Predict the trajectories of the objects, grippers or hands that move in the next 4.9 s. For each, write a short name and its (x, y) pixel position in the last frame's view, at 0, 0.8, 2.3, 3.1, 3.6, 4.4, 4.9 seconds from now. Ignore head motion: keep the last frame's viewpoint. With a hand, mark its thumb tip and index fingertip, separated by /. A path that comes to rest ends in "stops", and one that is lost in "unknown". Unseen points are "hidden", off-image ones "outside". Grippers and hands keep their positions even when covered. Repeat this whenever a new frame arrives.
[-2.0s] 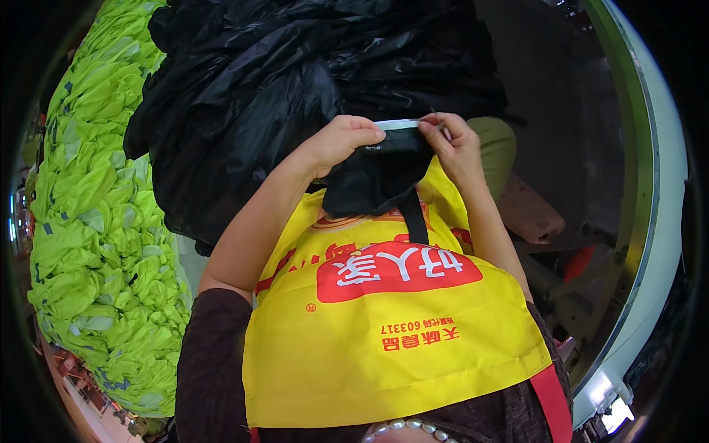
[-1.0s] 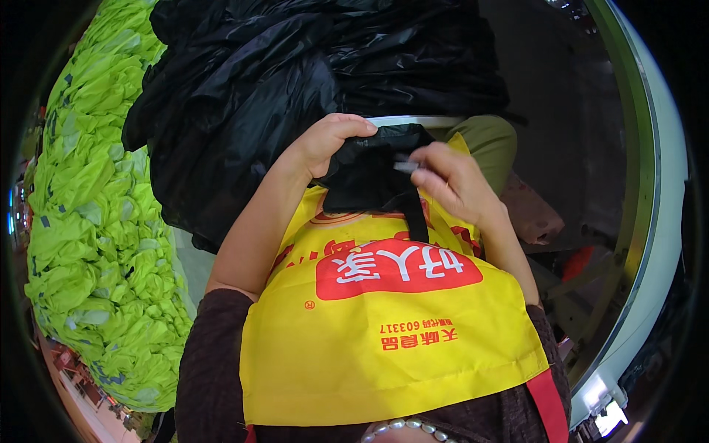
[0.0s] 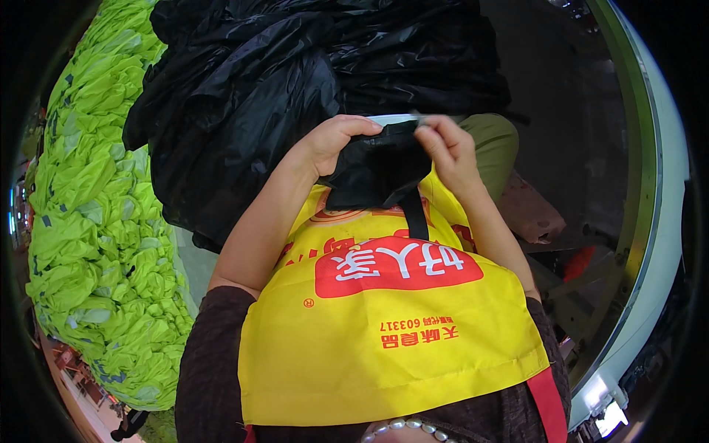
small metal thread snips: (422, 121) (452, 128) (427, 136) (498, 105) (443, 153) (390, 123) (415, 130)
black nylon garment: (374, 166) (374, 166) (315, 136) (430, 89) (381, 147) (363, 156) (361, 167)
left hand: (377, 126)/(384, 129) (377, 126)/(379, 130) (324, 184)/(324, 182) (380, 157)/(380, 135) (357, 155)/(358, 118) (323, 168)/(323, 146) (322, 140)/(335, 144)
right hand: (414, 136)/(418, 131) (429, 138)/(431, 137) (423, 137)/(425, 136) (482, 104)/(491, 105) (424, 150)/(429, 141) (371, 134)/(376, 132) (396, 139)/(390, 147)

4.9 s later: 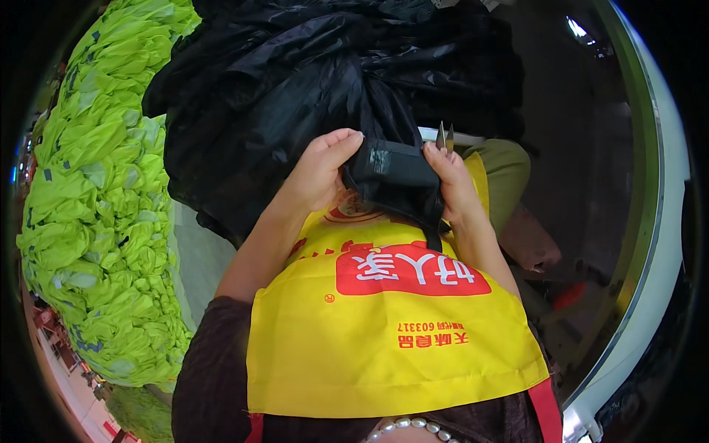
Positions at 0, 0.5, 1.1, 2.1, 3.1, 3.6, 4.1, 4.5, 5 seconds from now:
small metal thread snips: (445, 140) (418, 167) (465, 147) (519, 170) (500, 150) (459, 202) (441, 197) (428, 188) (464, 153)
black nylon garment: (390, 166) (383, 163) (372, 156) (356, 132) hidden hidden hidden hidden hidden
black nylon garment: hidden hidden hidden (428, 57) (417, 152) (414, 152) (422, 142) (405, 140) (392, 134)
left hand: (358, 134)/(369, 140) (374, 134)/(386, 136) (342, 196)/(341, 195) (399, 35)/(396, 39) (340, 164)/(340, 166) (367, 167)/(373, 164) (412, 209)/(398, 204) (363, 158)/(359, 165) (379, 164)/(379, 157)
right hand: (427, 145)/(419, 152) (397, 170)/(401, 150) (443, 152)/(446, 156) (509, 157)/(507, 161) (484, 149)/(489, 142) (455, 210)/(457, 199) (428, 211)/(430, 195) (424, 196)/(427, 187) (444, 162)/(441, 167)

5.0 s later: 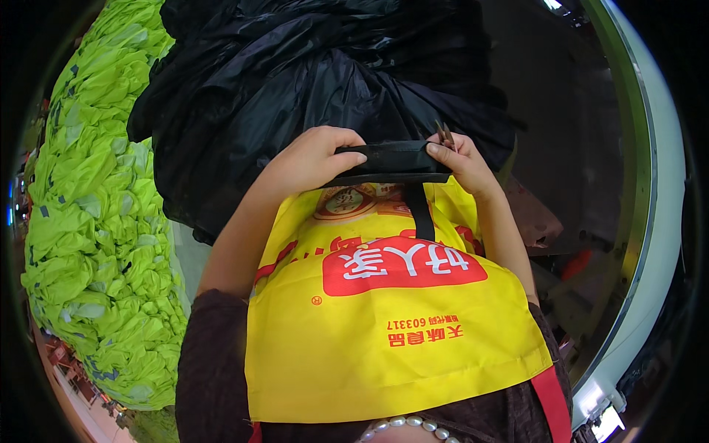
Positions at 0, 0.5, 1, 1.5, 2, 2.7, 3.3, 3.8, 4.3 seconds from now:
small metal thread snips: (445, 137) (417, 162) (417, 177) (419, 159) (408, 161) (435, 169) (504, 151) (431, 164) (492, 145)
black nylon garment: (371, 127) (369, 123) (371, 122) (372, 119) (373, 120) (377, 132) (392, 101) (401, 116) (405, 124)
left hand: (361, 158)/(361, 152) (378, 146)/(382, 149) (387, 157)/(395, 166) (387, 143)/(392, 150) (388, 146)/(394, 152) (370, 192)/(374, 195) (348, 170)/(347, 171) (396, 122)/(399, 127) (373, 108)/(381, 110)
right hand: (427, 149)/(425, 154) (408, 168)/(412, 150) (406, 191)/(409, 183) (428, 170)/(424, 145) (415, 174)/(412, 150) (415, 165)/(420, 157) (489, 144)/(494, 135) (405, 164)/(414, 158) (466, 141)/(465, 142)

